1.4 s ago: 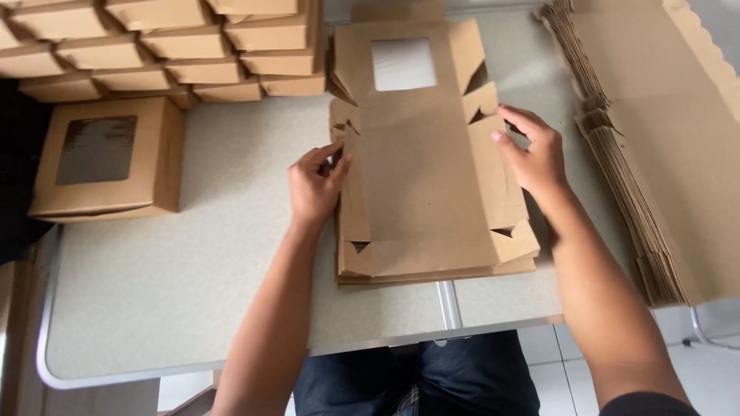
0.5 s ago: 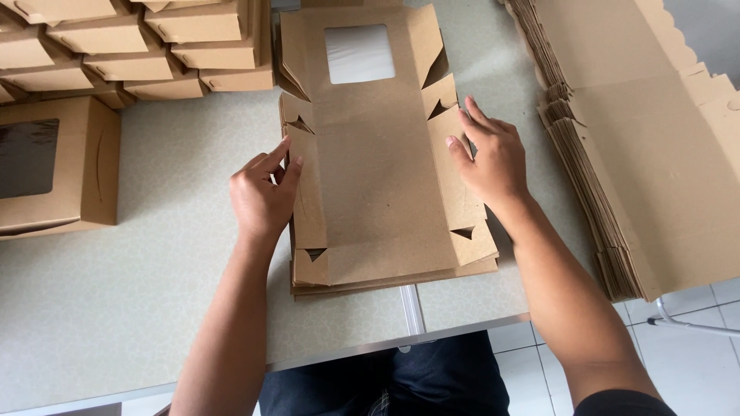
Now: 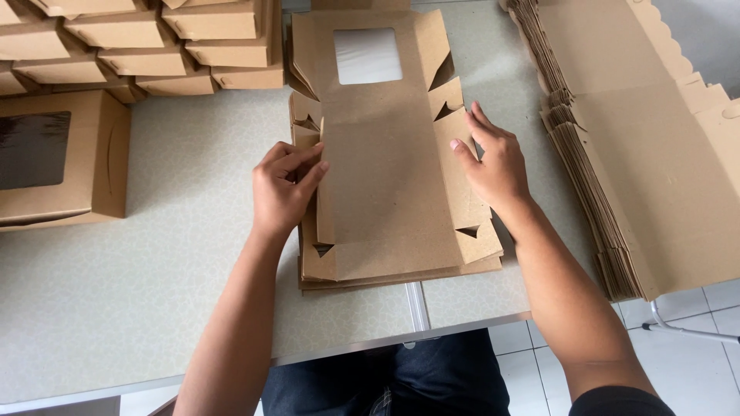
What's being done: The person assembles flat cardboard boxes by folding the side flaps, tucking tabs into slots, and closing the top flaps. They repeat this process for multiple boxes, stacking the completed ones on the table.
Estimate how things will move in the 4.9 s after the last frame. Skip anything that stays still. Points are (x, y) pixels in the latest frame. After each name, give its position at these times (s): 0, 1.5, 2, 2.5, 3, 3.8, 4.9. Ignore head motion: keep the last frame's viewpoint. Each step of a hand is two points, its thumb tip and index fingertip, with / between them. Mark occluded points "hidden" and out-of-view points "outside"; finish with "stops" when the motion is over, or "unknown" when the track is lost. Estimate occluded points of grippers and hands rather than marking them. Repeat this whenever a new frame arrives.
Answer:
brown cardboard box with window lid: (384, 153) (388, 144) (391, 123) (387, 123) (381, 130) (374, 127) (380, 112)
left hand: (324, 164)/(319, 146) (308, 166)/(309, 173) (293, 153)/(299, 158) (305, 156)/(306, 150) (343, 177)/(330, 154) (290, 153)/(303, 125) (310, 176)/(304, 126)
right hand: (455, 143)/(465, 113) (470, 143)/(469, 148) (490, 124)/(488, 138) (480, 135)/(464, 121) (432, 168)/(424, 138) (466, 214)/(440, 123) (512, 140)/(490, 176)

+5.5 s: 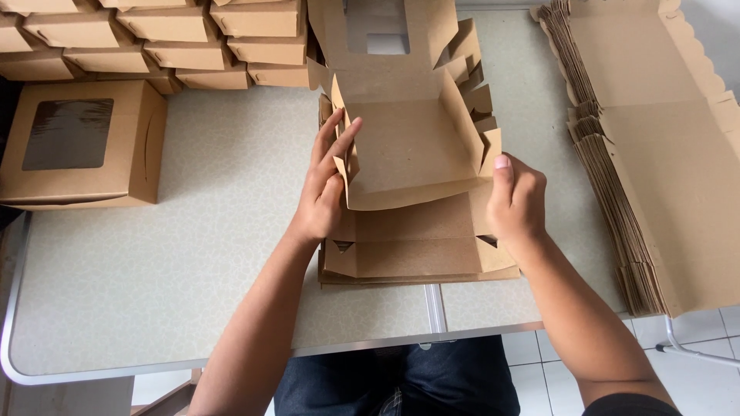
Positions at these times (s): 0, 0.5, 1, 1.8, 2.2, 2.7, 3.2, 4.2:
brown cardboard box with window lid: (399, 116) (402, 129) (398, 130) (392, 110) (393, 117) (403, 116) (410, 109) (407, 116)
left hand: (339, 180)/(360, 121) (347, 184)/(355, 121) (346, 192)/(369, 164) (273, 159)/(295, 151) (317, 160)/(321, 158) (347, 162)/(349, 165) (353, 174)/(370, 138) (359, 182)/(362, 176)
right hand: (507, 161)/(497, 185) (484, 170)/(460, 149) (506, 159)/(493, 128) (531, 171)/(522, 109) (509, 154)/(487, 124) (516, 150)/(496, 151) (529, 136)/(505, 133) (496, 145)/(491, 129)

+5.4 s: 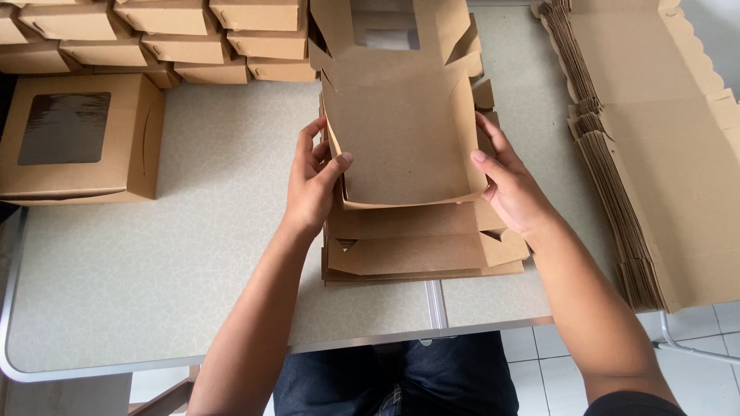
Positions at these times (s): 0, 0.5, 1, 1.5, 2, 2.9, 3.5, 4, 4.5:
brown cardboard box with window lid: (400, 113) (433, 132) (439, 142) (430, 139) (422, 136) (437, 135) (435, 135) (431, 141) (458, 165)
left hand: (346, 156)/(326, 120) (353, 176)/(353, 121) (335, 159)/(349, 125) (326, 152)/(342, 125) (317, 152)/(328, 115) (347, 168)/(360, 126) (339, 161)/(352, 123) (332, 153)/(345, 120) (320, 152)/(333, 130)
right hand: (481, 152)/(481, 117) (522, 129)/(538, 97) (572, 124)/(554, 83) (519, 137)/(526, 111) (507, 148)/(502, 129) (516, 139)/(518, 118) (526, 136)/(525, 106) (516, 149)/(518, 138) (533, 136)/(526, 123)

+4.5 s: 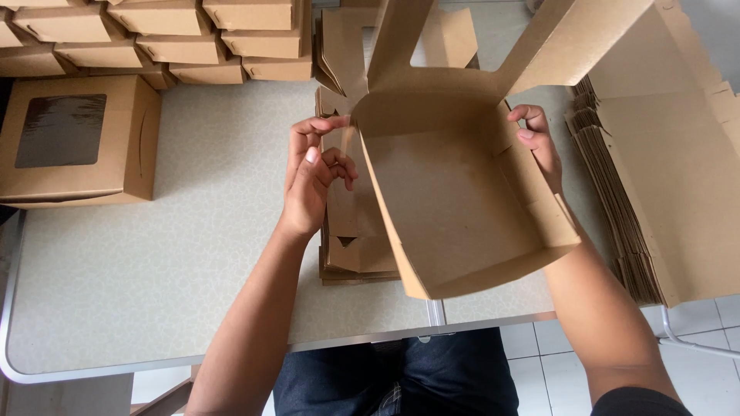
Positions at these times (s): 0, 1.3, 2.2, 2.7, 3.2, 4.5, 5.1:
brown cardboard box with window lid: (453, 162) (451, 168) (448, 162) (457, 165) (459, 164) (417, 175) (422, 179)
left hand: (314, 151)/(328, 129) (375, 182)/(373, 167) (379, 201)/(374, 154) (383, 201)/(380, 165) (390, 217)/(391, 167) (332, 160)/(351, 143) (340, 160)/(327, 130)
right hand: (528, 132)/(521, 119) (501, 135)/(483, 129) (497, 128)/(478, 123) (497, 126)/(475, 122) (500, 126)/(480, 121) (538, 139)/(516, 127) (562, 144)/(579, 95)

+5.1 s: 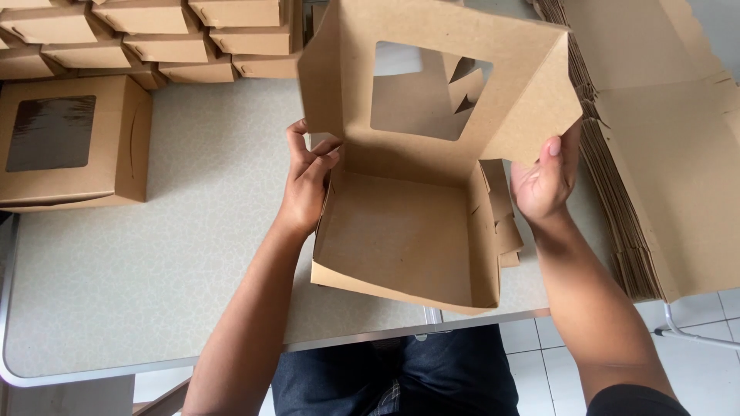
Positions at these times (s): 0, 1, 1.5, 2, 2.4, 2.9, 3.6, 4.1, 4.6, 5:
brown cardboard box with window lid: (416, 176) (370, 194) (351, 207) (369, 197) (367, 200) (354, 215) (353, 216) (372, 220) (379, 215) (385, 213)
left hand: (333, 158)/(319, 127) (316, 151)/(311, 147) (307, 166)/(305, 161) (313, 164)/(311, 159) (316, 168)/(314, 164) (314, 170)/(313, 169) (315, 173)/(314, 176) (326, 171)/(326, 178) (328, 169)/(314, 179) (326, 163)/(333, 167)
right hand: (558, 139)/(574, 87) (481, 199)/(483, 165) (477, 227)/(475, 202) (477, 223)/(507, 188) (471, 216)/(505, 176) (474, 240)/(494, 203) (474, 238)/(491, 200) (466, 237)/(466, 232) (474, 268)/(467, 249) (477, 258)/(494, 245)

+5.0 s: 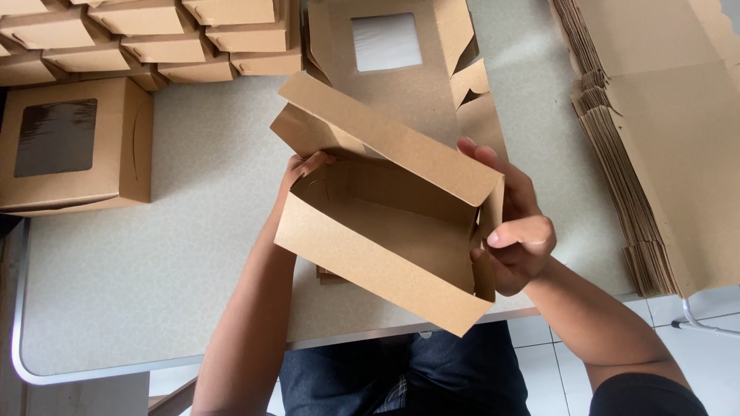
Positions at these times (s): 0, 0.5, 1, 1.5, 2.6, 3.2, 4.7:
brown cardboard box with window lid: (387, 208) (392, 210) (388, 206) (388, 191) (386, 205) (377, 177) (469, 121)
left hand: (328, 158)/(336, 162) (330, 148)/(347, 153) (327, 148)/(340, 154) (333, 150)/(344, 153) (333, 150)/(339, 152) (325, 129)/(329, 109) (362, 175)/(352, 119)
right hand: (477, 254)/(495, 240) (502, 258)/(498, 247) (504, 272)/(494, 243) (490, 264)/(505, 222) (479, 295)/(501, 236) (488, 192)/(513, 180) (565, 169)/(591, 115)

